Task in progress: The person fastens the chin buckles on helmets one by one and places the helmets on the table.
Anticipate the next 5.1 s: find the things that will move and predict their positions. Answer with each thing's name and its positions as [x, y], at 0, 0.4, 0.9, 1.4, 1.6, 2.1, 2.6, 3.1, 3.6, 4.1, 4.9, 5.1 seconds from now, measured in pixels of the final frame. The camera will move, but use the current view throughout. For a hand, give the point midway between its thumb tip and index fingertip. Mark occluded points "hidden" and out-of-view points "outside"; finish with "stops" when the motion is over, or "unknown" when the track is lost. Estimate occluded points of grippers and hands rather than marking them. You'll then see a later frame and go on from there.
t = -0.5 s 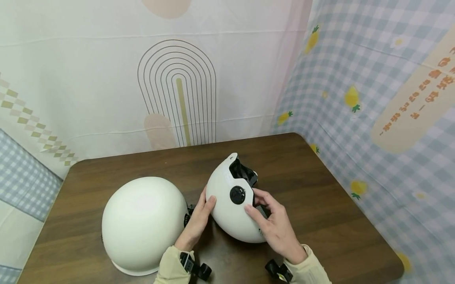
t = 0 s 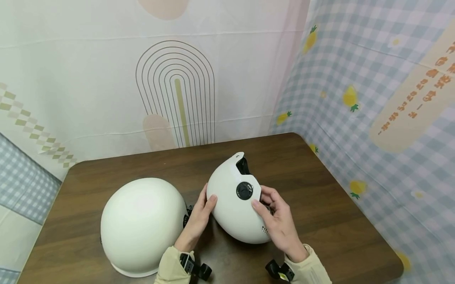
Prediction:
white helmet: [239, 201] [238, 200] [242, 196] [245, 195] [245, 195] [247, 194] [252, 192] [251, 192] [253, 192] [254, 193] [251, 196] [251, 196]
right hand: [256, 194] [262, 184] [265, 179] [273, 176] [273, 175] [276, 175] [285, 173] [286, 173] [290, 174] [288, 175] stops

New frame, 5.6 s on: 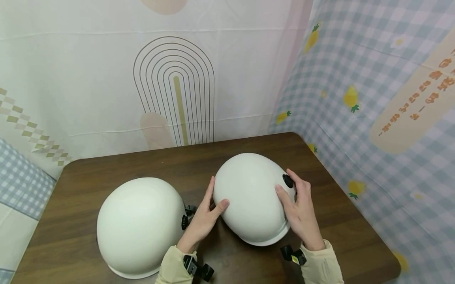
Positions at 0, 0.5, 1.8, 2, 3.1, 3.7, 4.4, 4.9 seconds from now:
left hand: [221, 187] [222, 187] [226, 190] [227, 190] [233, 193] stops
right hand: [282, 179] [281, 182] [285, 185] stops

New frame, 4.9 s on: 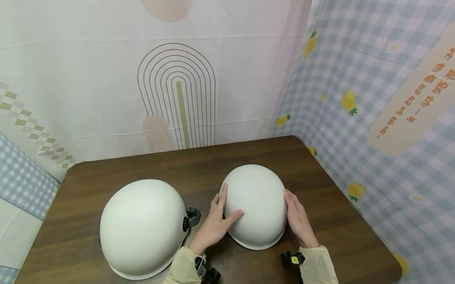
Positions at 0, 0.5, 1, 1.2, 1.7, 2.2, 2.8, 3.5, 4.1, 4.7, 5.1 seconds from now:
right hand: [287, 190] [280, 191] [249, 196] [236, 197] [205, 202] [186, 200] [185, 208] [183, 205] stops

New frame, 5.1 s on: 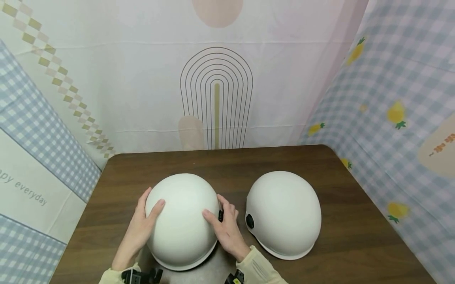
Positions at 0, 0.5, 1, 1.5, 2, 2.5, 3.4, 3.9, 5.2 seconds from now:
right hand: [213, 202] [213, 200] [213, 199] [212, 198] [210, 198] [209, 197] [208, 194] [206, 192] [207, 189]

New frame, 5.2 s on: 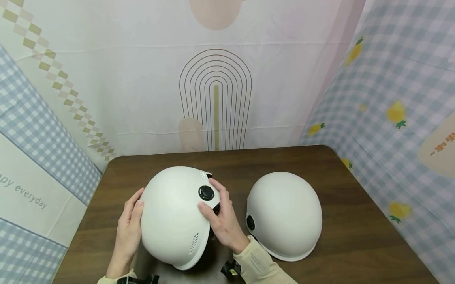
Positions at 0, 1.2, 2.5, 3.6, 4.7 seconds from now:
white helmet: [178, 217] [176, 220] [175, 220] [173, 219] [172, 225]
left hand: [144, 194] [141, 199] [140, 196] [157, 194] [158, 199]
right hand: [206, 191] [205, 193] [200, 194] [202, 194] [194, 209]

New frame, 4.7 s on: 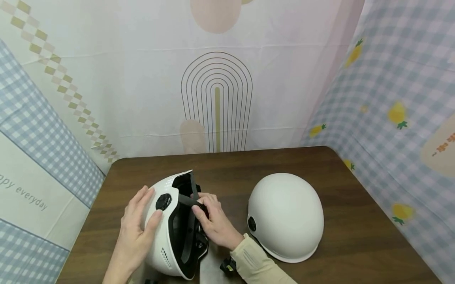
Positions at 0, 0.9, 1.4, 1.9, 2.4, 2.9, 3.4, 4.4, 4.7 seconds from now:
left hand: [160, 200] [149, 201] [162, 207] [182, 221] [185, 220] stops
right hand: [196, 210] [185, 216] [181, 220] [181, 223] [187, 217] [188, 216] [192, 216] [194, 213] [194, 212]

